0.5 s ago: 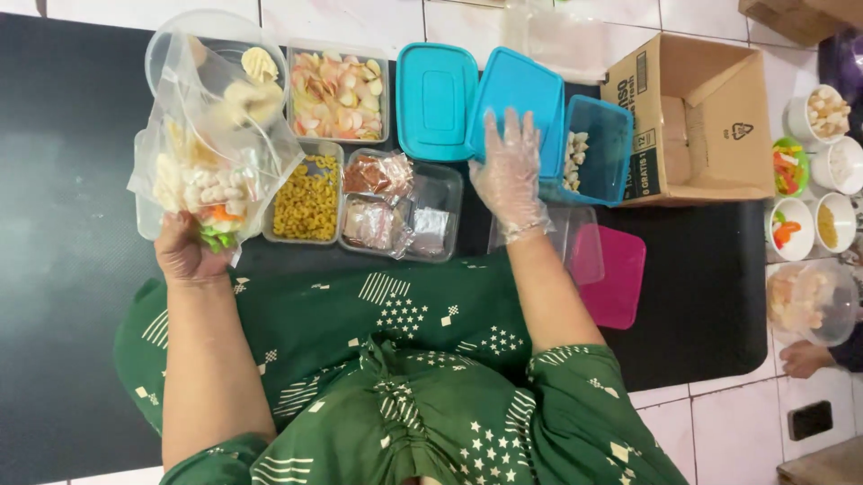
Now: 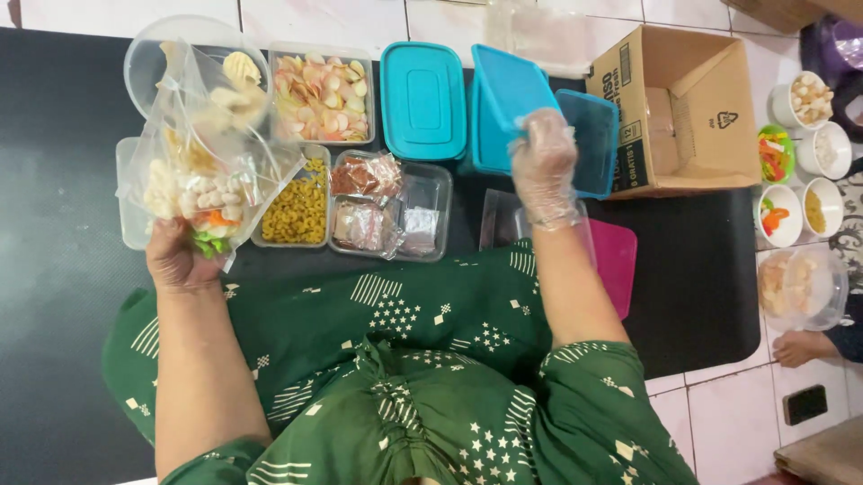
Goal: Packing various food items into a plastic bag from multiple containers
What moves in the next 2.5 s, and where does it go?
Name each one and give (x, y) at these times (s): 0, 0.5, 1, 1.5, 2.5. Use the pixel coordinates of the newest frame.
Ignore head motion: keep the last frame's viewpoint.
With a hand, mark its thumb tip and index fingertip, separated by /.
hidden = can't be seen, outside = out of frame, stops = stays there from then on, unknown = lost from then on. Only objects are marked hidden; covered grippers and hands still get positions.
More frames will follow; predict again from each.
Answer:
clear plastic bag of mixed food: (209, 164) (212, 163) (209, 167) (211, 170) (249, 179)
blue rectangular container lid: (515, 89) (597, 131) (585, 137) (585, 137) (578, 152)
left hand: (181, 220)/(176, 160) (190, 224)/(184, 160) (192, 228)/(179, 160) (191, 222)/(181, 165) (209, 225)/(212, 182)
right hand: (538, 128)/(527, 125) (590, 184)/(585, 167) (560, 189)/(569, 149) (548, 188)/(558, 151) (423, 206)/(414, 200)

